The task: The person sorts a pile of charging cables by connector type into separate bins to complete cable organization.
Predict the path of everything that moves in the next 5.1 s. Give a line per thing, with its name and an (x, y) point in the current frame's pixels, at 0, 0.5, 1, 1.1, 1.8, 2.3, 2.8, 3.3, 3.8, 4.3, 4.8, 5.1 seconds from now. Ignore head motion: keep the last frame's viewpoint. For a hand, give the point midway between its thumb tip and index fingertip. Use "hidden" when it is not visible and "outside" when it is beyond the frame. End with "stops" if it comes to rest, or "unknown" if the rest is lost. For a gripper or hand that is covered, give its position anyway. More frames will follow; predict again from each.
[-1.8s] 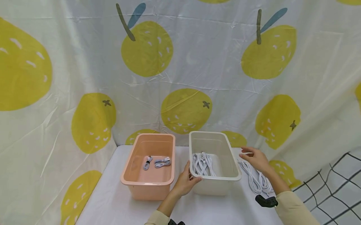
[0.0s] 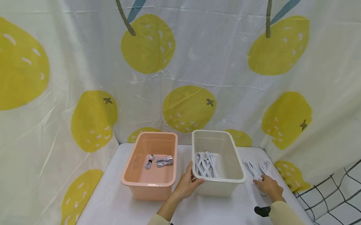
coiled white charging cable: (255, 175) (254, 174) (256, 174) (256, 172) (260, 158) (251, 149) (242, 148) (235, 149) (231, 149) (220, 168) stops
right hand: (263, 181) (262, 184) (266, 180) (267, 178) (267, 160) (259, 151) (249, 149) (244, 150) (241, 152) (240, 147) (244, 149) (248, 149)

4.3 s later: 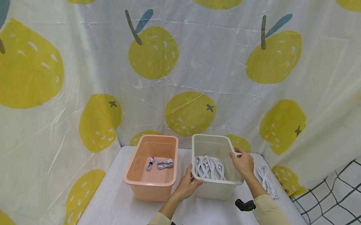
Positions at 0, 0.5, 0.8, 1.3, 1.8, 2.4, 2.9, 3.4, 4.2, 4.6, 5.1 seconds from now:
coiled white charging cable: (266, 181) (266, 181) (266, 181) (266, 181) (266, 181) (266, 181) (266, 181) (266, 181) (256, 167) (259, 169) (263, 166)
right hand: (237, 150) (241, 151) (245, 152) (254, 155) (264, 161) (270, 167) (272, 174) (272, 183) (274, 189) (276, 187) (276, 179)

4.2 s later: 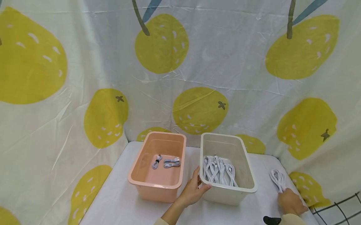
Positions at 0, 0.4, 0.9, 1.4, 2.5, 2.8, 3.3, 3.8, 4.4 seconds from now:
coiled white charging cable: (280, 183) (282, 184) (286, 179) (285, 169) (258, 150) (248, 149) (238, 148) (225, 171) (225, 171)
right hand: (291, 198) (294, 196) (294, 188) (291, 178) (267, 161) (257, 159) (247, 159) (243, 152) (249, 158)

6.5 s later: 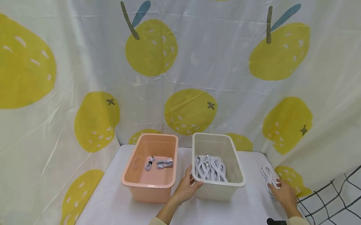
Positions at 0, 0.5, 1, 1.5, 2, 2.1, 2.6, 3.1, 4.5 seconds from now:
coiled white charging cable: (270, 181) (270, 181) (271, 180) (271, 179) (272, 173) (271, 172) (269, 165) (261, 156) (224, 151)
right hand: (279, 183) (278, 194) unknown

